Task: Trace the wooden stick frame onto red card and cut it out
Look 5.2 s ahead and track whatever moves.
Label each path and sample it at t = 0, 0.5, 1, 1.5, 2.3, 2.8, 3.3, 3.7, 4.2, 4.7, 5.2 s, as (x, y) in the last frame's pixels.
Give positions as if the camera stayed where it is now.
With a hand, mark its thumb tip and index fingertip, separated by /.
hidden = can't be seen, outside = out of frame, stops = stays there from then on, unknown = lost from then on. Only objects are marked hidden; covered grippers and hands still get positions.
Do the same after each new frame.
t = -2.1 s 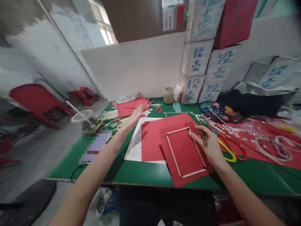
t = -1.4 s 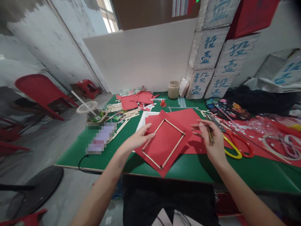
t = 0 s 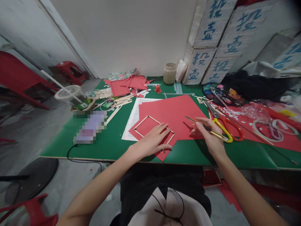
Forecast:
red card with wooden stick frame: (154, 134) (154, 132) (154, 131) (154, 131) (156, 125) (155, 125) (154, 126) (150, 136) stops
yellow utility knife: (209, 130) (201, 141) (199, 143) (204, 146) (193, 122) (192, 124) (211, 122) (183, 131) (180, 131) (189, 135) (190, 133)
left hand: (174, 149)/(172, 130) (171, 143)/(173, 130) (170, 141)/(173, 130) (169, 140)/(172, 131) (164, 137)/(170, 133) (164, 137)/(170, 133) (166, 138)/(169, 132) (172, 145)/(170, 132) (171, 140)/(172, 129) (175, 137)/(174, 129) (139, 102)/(135, 101)
right hand: (196, 123)/(195, 120) (186, 136)/(184, 133) (185, 138)/(182, 138) (188, 142)/(184, 142) (177, 126)/(180, 130) (176, 127)/(179, 131) (191, 119)/(188, 121) (174, 130)/(181, 130) (177, 129)/(180, 129) (180, 129)/(187, 132) (181, 128)/(188, 132)

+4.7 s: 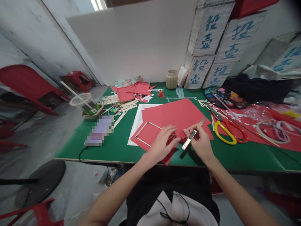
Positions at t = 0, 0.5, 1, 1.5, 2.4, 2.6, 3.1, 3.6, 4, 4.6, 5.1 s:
red card with wooden stick frame: (155, 139) (155, 139) (155, 139) (156, 138) (168, 142) (164, 146) stops
yellow utility knife: (192, 136) (192, 134) (188, 134) (184, 131) (211, 130) (204, 126) (185, 127) (181, 129) (180, 129) (184, 130) (189, 127)
left hand: (179, 138)/(178, 131) (144, 106)/(140, 105) (140, 134)/(132, 131) (139, 134)/(136, 136) (153, 127)/(151, 124) (152, 126)/(152, 126) (164, 126)/(166, 127) (164, 126)/(167, 125) (164, 126)/(167, 125) (164, 127)/(167, 125) (157, 126)/(162, 127)
right hand: (183, 131)/(190, 133) (184, 129)/(191, 133) (180, 133)/(187, 134) (176, 131)/(182, 132) (202, 121)/(191, 119) (192, 118)/(187, 120) (174, 122)/(172, 121) (171, 123)/(169, 125) (170, 124)/(169, 125) (172, 126)/(171, 129) (174, 126)/(172, 127)

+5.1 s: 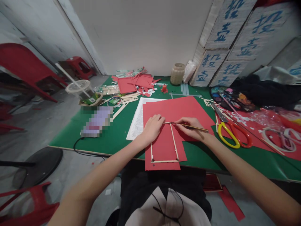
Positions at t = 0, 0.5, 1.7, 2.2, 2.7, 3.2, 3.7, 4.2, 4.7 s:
red card with wooden stick frame: (164, 143) (156, 138) (156, 138) (157, 138) (155, 142) (156, 146) (152, 154) (160, 161) (171, 161)
yellow utility knife: (192, 127) (193, 125) (198, 124) (196, 119) (184, 120) (185, 121) (185, 131) (199, 137) (197, 132)
left hand: (158, 123)/(163, 124) (157, 120)/(163, 122) (156, 120)/(163, 122) (155, 119)/(163, 120) (167, 118)/(166, 121) (167, 121)/(164, 125) (167, 131)/(162, 134) (172, 136)/(170, 140) (174, 144)/(173, 141)
right hand: (176, 125)/(174, 126) (178, 125)/(176, 126) (181, 125)/(180, 126) (182, 112)/(180, 114) (167, 116)/(175, 114) (167, 117)/(177, 116) (166, 129)/(176, 127) (174, 134)/(187, 134) (176, 121)/(188, 124)

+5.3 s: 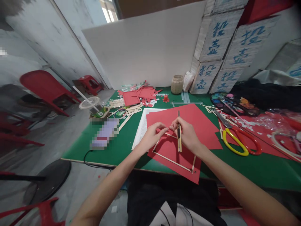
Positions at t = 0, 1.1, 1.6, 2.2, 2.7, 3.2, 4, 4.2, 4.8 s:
red card with wooden stick frame: (175, 153) (176, 153) (176, 153) (172, 130) stops
yellow utility knife: (179, 134) (185, 150) (200, 150) (207, 147) (186, 133) (183, 133) (184, 133) stops
left hand: (168, 130)/(167, 131) (149, 96)/(145, 92) (168, 138)/(171, 134) (157, 129)/(159, 126) (167, 155)/(171, 151) (166, 155)/(171, 151) stops
right hand: (174, 128)/(176, 129) (179, 142)/(183, 142) (191, 143)/(190, 139) (186, 143)/(184, 141) (170, 140)/(178, 143) (168, 142)/(176, 144) (169, 142)/(175, 144) (170, 141)/(176, 144) (171, 141)/(177, 142)

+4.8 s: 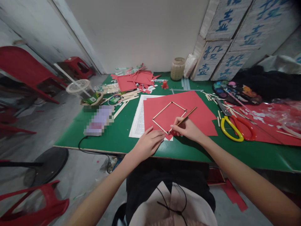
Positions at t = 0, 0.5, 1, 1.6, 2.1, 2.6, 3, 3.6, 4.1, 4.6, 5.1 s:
red card with wooden stick frame: (169, 118) (169, 118) (170, 118) (168, 120) (162, 135) (174, 117) (178, 138) (181, 146) (171, 161) (179, 168) (164, 149)
yellow utility knife: (185, 119) (194, 142) (202, 146) (182, 147) (202, 147) (209, 122) (216, 117) (205, 125) (209, 145) (211, 136) (206, 134)
left hand: (162, 141)/(167, 139) (162, 141)/(169, 135) (166, 135)/(168, 134) (167, 147)/(165, 136) (163, 153)/(165, 155) (177, 104)/(176, 106) (183, 105)/(179, 111) (185, 112)/(176, 117) (180, 135)/(177, 141) (178, 129)/(175, 133) (177, 127)/(176, 133)
right hand: (169, 127)/(176, 129) (175, 136)/(181, 143) (183, 131)/(175, 131) (172, 142)/(177, 144) (186, 136)/(185, 138) (179, 106)/(178, 105) (183, 98)/(182, 109) (182, 107)/(182, 114) (177, 135)/(180, 139) (178, 123)/(181, 132) (178, 129)/(179, 133)

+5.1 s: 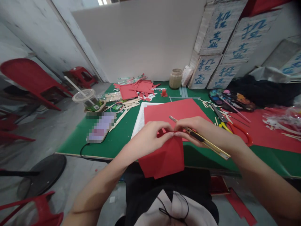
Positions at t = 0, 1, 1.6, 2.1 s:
yellow utility knife: (202, 139) (203, 136) (196, 136) (202, 134)
right hand: (176, 135)/(178, 139) (176, 128)/(176, 130) (174, 126)/(175, 130) (173, 129)/(172, 128)

